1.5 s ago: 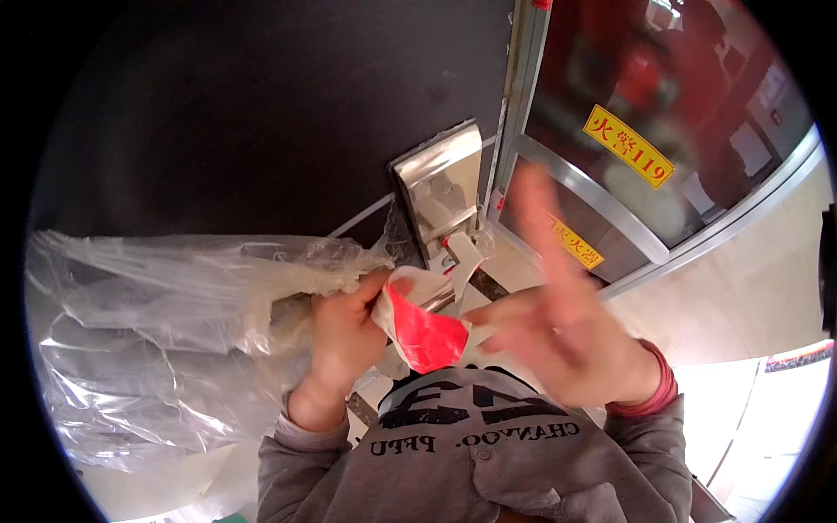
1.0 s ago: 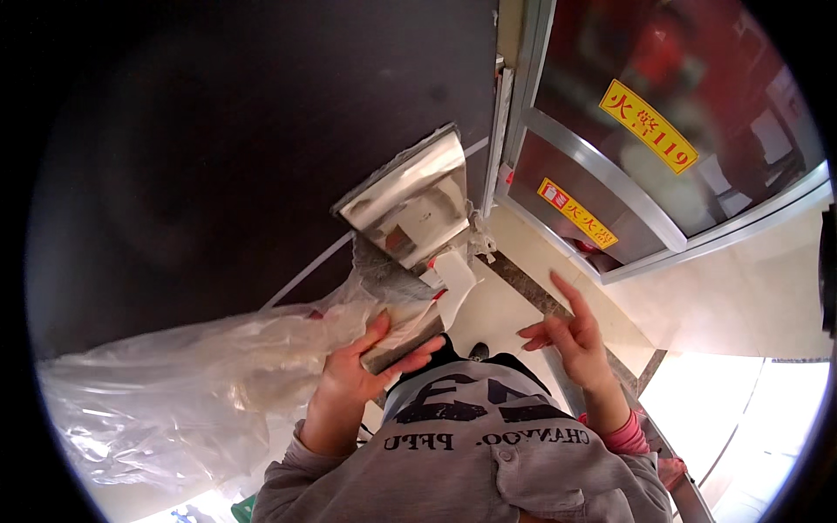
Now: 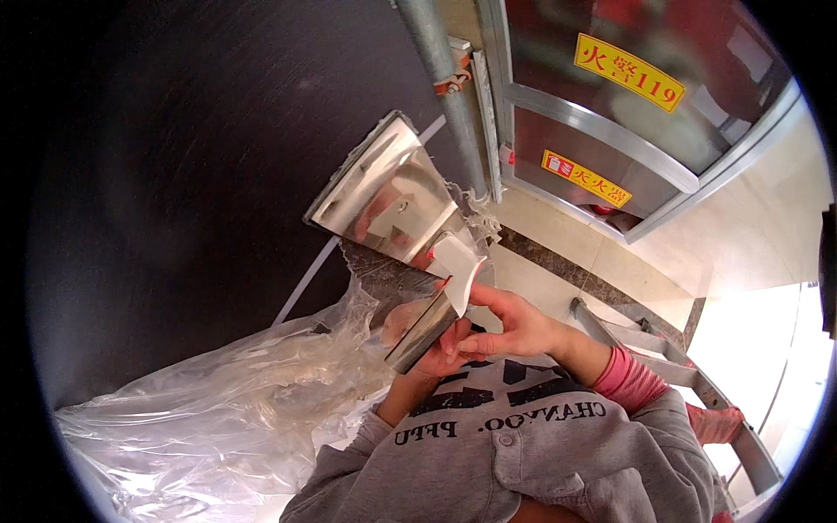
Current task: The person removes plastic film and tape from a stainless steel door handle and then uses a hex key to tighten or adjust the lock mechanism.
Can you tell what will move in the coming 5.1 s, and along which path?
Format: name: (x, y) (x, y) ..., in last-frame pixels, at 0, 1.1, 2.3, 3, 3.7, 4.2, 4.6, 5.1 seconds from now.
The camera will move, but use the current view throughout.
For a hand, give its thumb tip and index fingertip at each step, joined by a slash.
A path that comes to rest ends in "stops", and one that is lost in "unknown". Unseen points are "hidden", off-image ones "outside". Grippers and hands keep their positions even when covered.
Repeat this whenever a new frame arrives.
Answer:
red and white tape strip: (460, 281) (524, 292) (640, 263) (549, 306) (529, 320) (526, 326) (528, 329) (531, 312)
dark door with steel handle: (249, 242) (240, 233) (242, 237) (191, 251) (179, 229) (242, 206) stops
left hand: (412, 320)/(441, 348) (435, 364)/(467, 356) (411, 338)/(424, 304) (412, 262)/(428, 245) (420, 250)/(429, 235) (424, 245)/(422, 244) (414, 289)/(408, 286) (417, 344)/(433, 338)
right hand: (464, 344)/(446, 292) (583, 327)/(550, 384) (646, 320)/(622, 307) (582, 352)/(559, 349) (571, 354)/(552, 356) (565, 358)/(551, 369) (559, 353)/(549, 366) (557, 350)/(543, 316)

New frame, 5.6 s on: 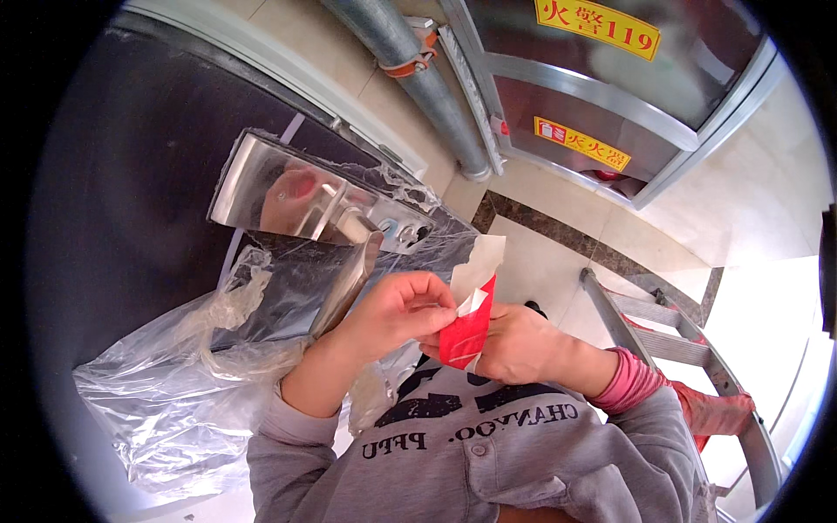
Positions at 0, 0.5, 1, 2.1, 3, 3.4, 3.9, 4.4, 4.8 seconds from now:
red and white tape strip: (469, 314) (501, 398) (275, 401) (281, 386) (269, 364) stops
dark door with steel handle: (177, 248) (177, 248) (177, 248) (177, 248) (248, 263) (255, 249) (221, 264) (194, 266) (197, 275)
left hand: (447, 319)/(448, 316) (391, 433)/(373, 435) (212, 431)/(209, 431) (195, 413)/(193, 420) outside outside (440, 198)/(429, 198) (376, 157)/(378, 184) (366, 162)/(382, 185)
right hand: (466, 361)/(430, 348) (471, 380)/(472, 293) (291, 418)/(255, 346) (476, 314)/(454, 313) (412, 98)/(398, 109) (420, 148)/(400, 136) (397, 182)/(409, 163) (426, 193)/(433, 187) (422, 167)/(429, 171)

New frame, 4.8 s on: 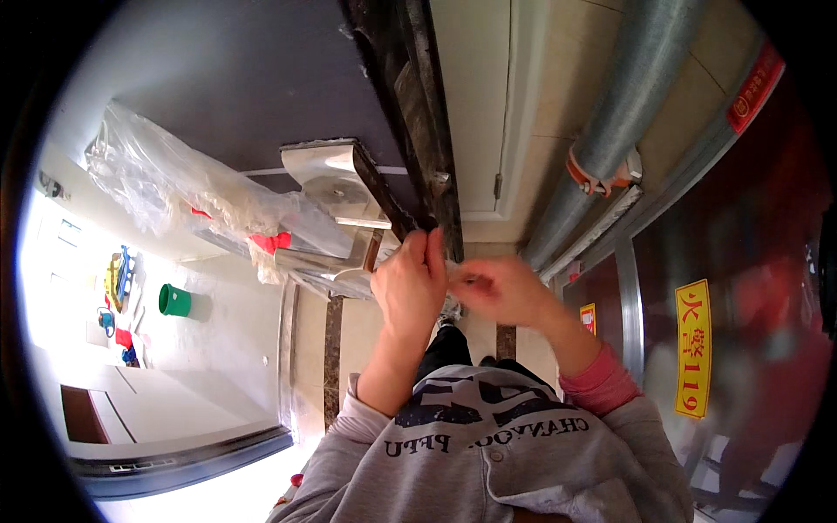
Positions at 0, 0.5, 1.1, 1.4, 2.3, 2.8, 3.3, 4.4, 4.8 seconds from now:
dark door with steel handle: (255, 137) (273, 141) (290, 159) (288, 155) (294, 110) (292, 123) (294, 109) (241, 130) (241, 130)
clear plastic film sheet: (203, 194) (203, 194) (203, 194) (203, 194) (176, 201) (161, 190) (176, 167) (181, 195) (177, 202)
left hand: (438, 233)/(424, 257) (437, 278)/(429, 289) (419, 327)/(426, 319) (424, 314)/(424, 302) (315, 198)/(306, 193) (331, 198)/(307, 183) (335, 187)/(322, 184) (318, 207)/(318, 207) (304, 222)/(302, 221)
right hand: (458, 285)/(462, 285) (443, 226)/(425, 263) (437, 242)/(468, 240) (438, 235)/(467, 237) (449, 222)/(475, 227) (454, 212)/(479, 220) (451, 195)/(472, 204) (337, 180)/(339, 180) (331, 206)/(311, 198)

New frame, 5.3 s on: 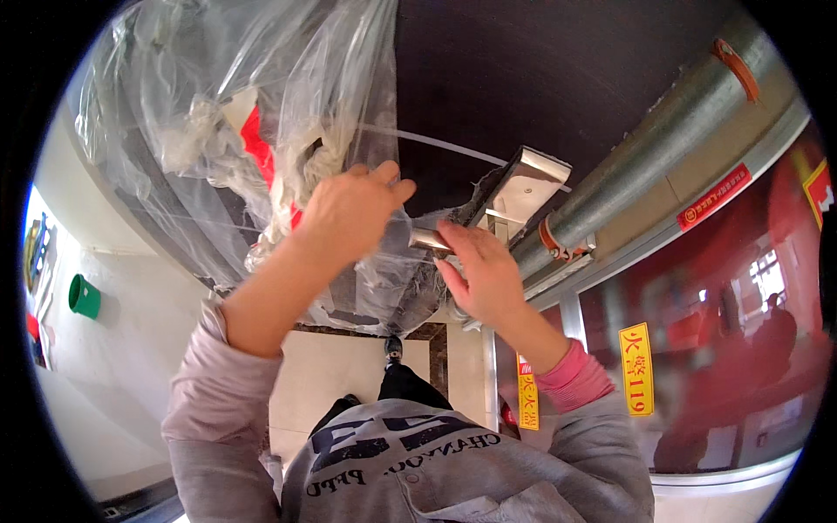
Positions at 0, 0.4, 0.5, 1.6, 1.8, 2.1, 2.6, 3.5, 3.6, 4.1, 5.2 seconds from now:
clear plastic film sheet: (255, 144) (240, 106) (240, 106) (246, 113) (250, 114) (269, 130) (271, 125) (264, 121) (265, 119) (255, 131) (256, 113)
left hand: (381, 212)/(386, 205) (387, 234)/(399, 220) (393, 235)/(408, 215) (422, 267)/(422, 252) (426, 272)/(426, 261) (426, 278)/(429, 267) (428, 279)/(434, 262) (430, 273)/(431, 263) (431, 271)/(432, 262) (418, 287)/(424, 274) (417, 296)/(413, 288)
right hand: (442, 267)/(444, 226) (436, 265)/(440, 233) (438, 263)/(440, 233) (421, 260)/(418, 253) (428, 269)/(415, 253) (434, 267)/(417, 255) (438, 277)/(418, 266) (438, 286)/(418, 261) (441, 292)/(422, 265) (432, 287)/(405, 265) (401, 288)/(398, 270)

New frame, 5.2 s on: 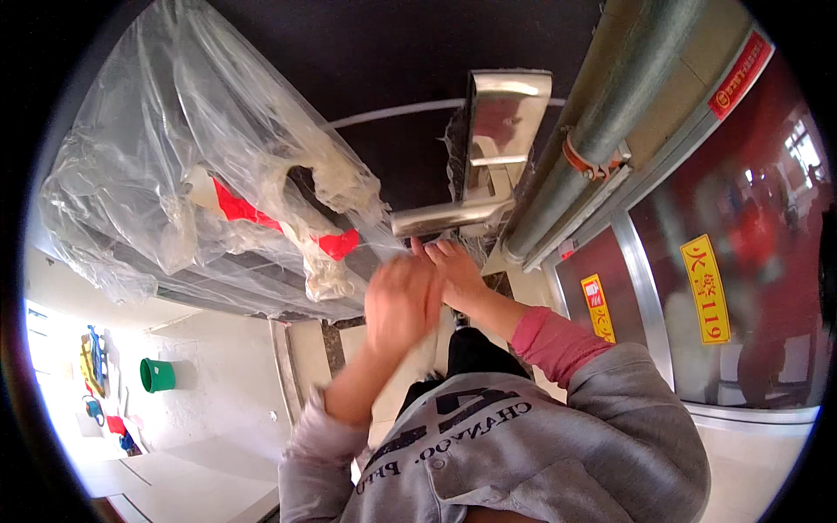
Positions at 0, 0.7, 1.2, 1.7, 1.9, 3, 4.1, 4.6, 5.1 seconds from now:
clear plastic film sheet: (203, 177) (188, 195) (194, 194) (232, 192) (253, 186) (299, 187) (290, 211) (310, 215) (338, 212)
left hand: (442, 280)/(435, 272) (434, 248)/(426, 248) (442, 261)/(441, 252) (452, 271)/(445, 256) (454, 272)/(447, 255) (451, 283)/(447, 278) (482, 343)/(485, 329) (465, 247)/(444, 230) (444, 239)/(437, 237)
right hand: (431, 269)/(422, 251) (413, 301)/(411, 289) (465, 280)/(445, 266) (404, 262)/(416, 262) (411, 274)/(414, 261) (424, 279)/(433, 255) (508, 319)/(509, 318) (548, 319)/(537, 303) (474, 239)/(451, 239)

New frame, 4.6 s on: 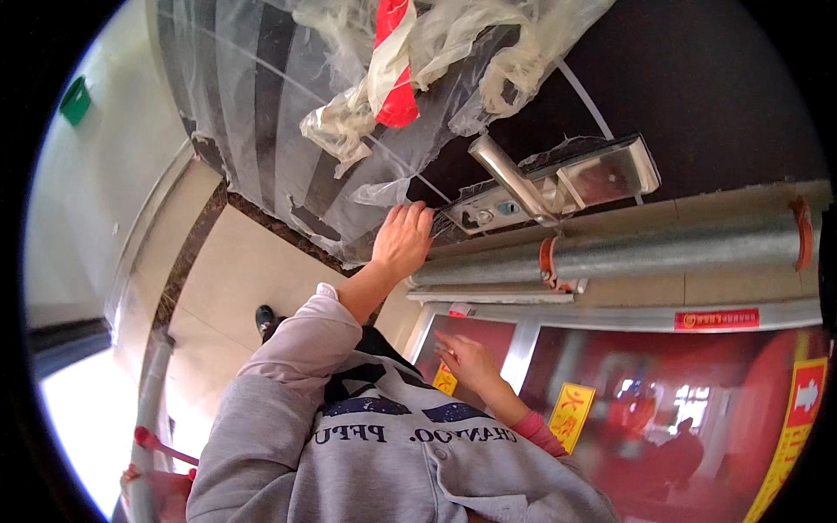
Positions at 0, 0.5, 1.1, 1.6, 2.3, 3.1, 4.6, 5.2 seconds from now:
dark door with steel handle: (490, 85) (490, 85) (469, 112) (482, 126) (475, 115) (479, 107) stops
clear plastic film sheet: (360, 85) (372, 109) (371, 115) (382, 121) (351, 102) (361, 92) (400, 91) (387, 87)
left hand: (433, 241)/(434, 212) (421, 218)/(418, 212) (424, 217)/(425, 210) (420, 210)/(423, 202) (419, 199)/(424, 198) (423, 197)/(431, 189) (425, 211)/(426, 200) (423, 205)/(424, 199)
right hand: (440, 356)/(440, 336) (458, 243)/(445, 224) (458, 215)/(449, 203) (467, 211)/(458, 198) (470, 199)/(465, 186) (473, 192)/(471, 181) (432, 203)/(420, 178) (437, 199)/(420, 172)

